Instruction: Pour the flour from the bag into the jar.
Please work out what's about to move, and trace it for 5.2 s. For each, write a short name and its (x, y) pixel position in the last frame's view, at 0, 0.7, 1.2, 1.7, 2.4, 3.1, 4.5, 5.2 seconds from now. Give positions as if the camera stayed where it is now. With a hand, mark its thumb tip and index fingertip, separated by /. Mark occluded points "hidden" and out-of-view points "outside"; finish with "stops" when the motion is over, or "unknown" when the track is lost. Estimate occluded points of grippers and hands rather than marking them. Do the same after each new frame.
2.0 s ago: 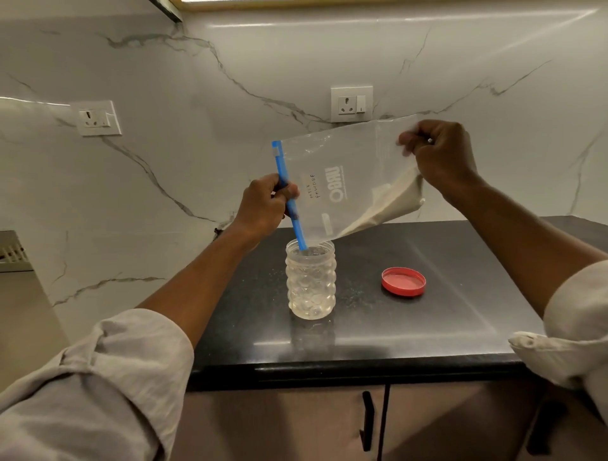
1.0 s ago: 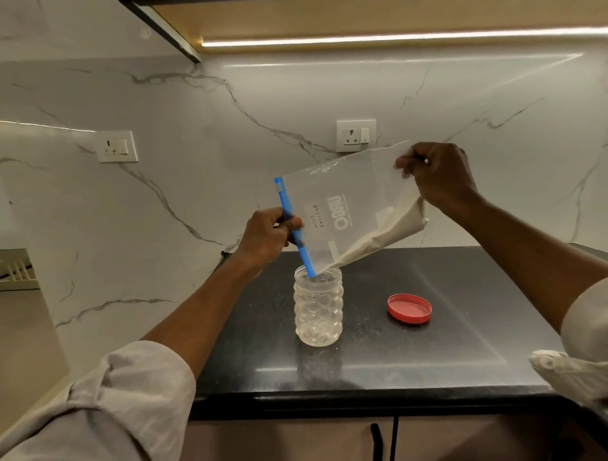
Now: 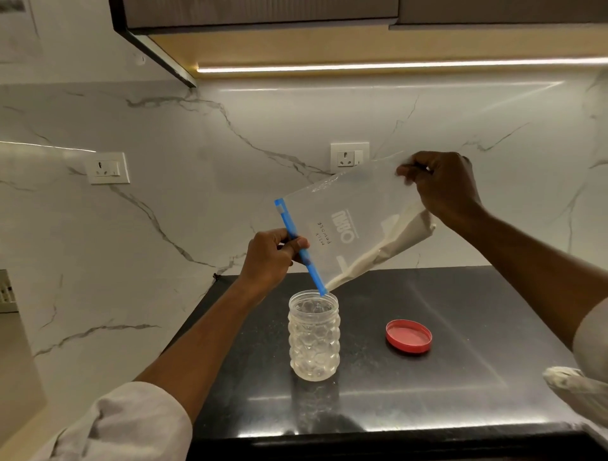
clear zip bag of flour with blue seal: (357, 222) (353, 221) (352, 220) (345, 226) (346, 224) (345, 228) stops
left hand: (305, 240)/(304, 241) (302, 239)/(304, 240) (301, 240)/(301, 240) (297, 242)/(299, 243) (297, 243)/(297, 243) (297, 247)/(298, 247) (294, 253)/(293, 250) (295, 253)/(295, 251)
right hand: (403, 164)/(395, 168) (401, 161)/(392, 165) (397, 161)/(390, 165) (391, 164)/(386, 170) (390, 163)/(386, 165) (386, 168)/(384, 168) (383, 171)/(379, 172) (386, 166)/(382, 171)

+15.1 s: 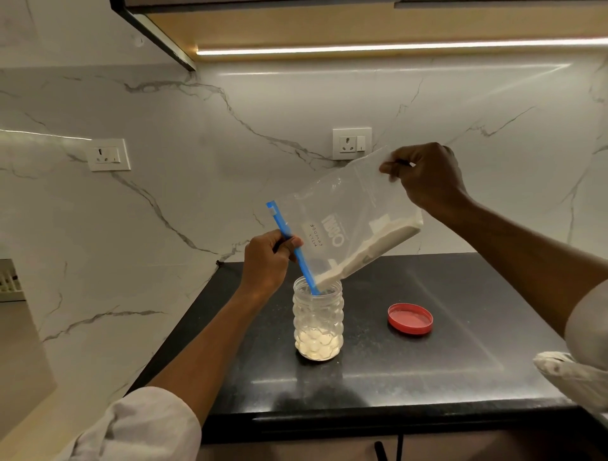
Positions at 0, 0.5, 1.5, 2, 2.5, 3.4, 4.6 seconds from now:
left hand: (297, 238)/(294, 236) (298, 238)/(297, 238) (300, 246)/(298, 247) (298, 252)/(294, 254) (309, 274)/(287, 256) (348, 312)/(314, 269) (348, 313)/(312, 268)
right hand: (385, 158)/(382, 158) (393, 151)/(386, 153) (386, 159)/(379, 161) (383, 156)/(378, 159) (389, 159)/(376, 162) (378, 163)/(370, 162) (385, 164)/(375, 167)

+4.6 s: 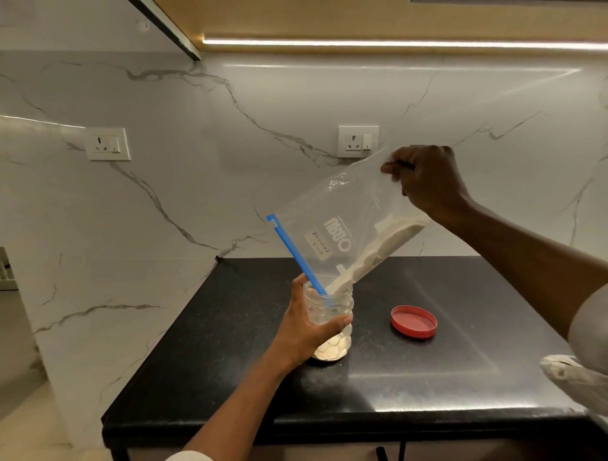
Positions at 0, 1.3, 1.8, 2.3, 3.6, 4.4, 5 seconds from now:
right hand: (398, 163)/(387, 165) (407, 154)/(400, 157) (400, 152)/(395, 156) (394, 158)/(389, 158) (384, 159)/(383, 158) (393, 155)/(388, 156) (389, 160)/(387, 160)

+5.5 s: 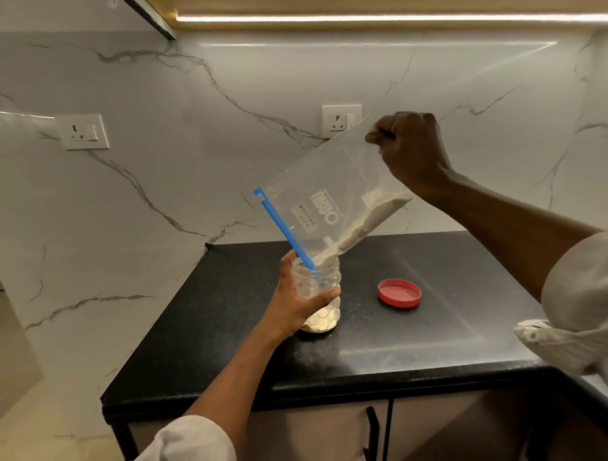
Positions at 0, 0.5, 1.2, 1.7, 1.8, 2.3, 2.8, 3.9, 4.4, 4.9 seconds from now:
right hand: (371, 133)/(371, 135) (366, 138)/(367, 140) (369, 136)/(370, 137) (370, 131)/(374, 135) (370, 129)/(375, 132) (370, 129)/(372, 132) (367, 125)/(369, 126) (366, 119)/(367, 120) (366, 120)/(367, 124) (360, 121)/(363, 126)

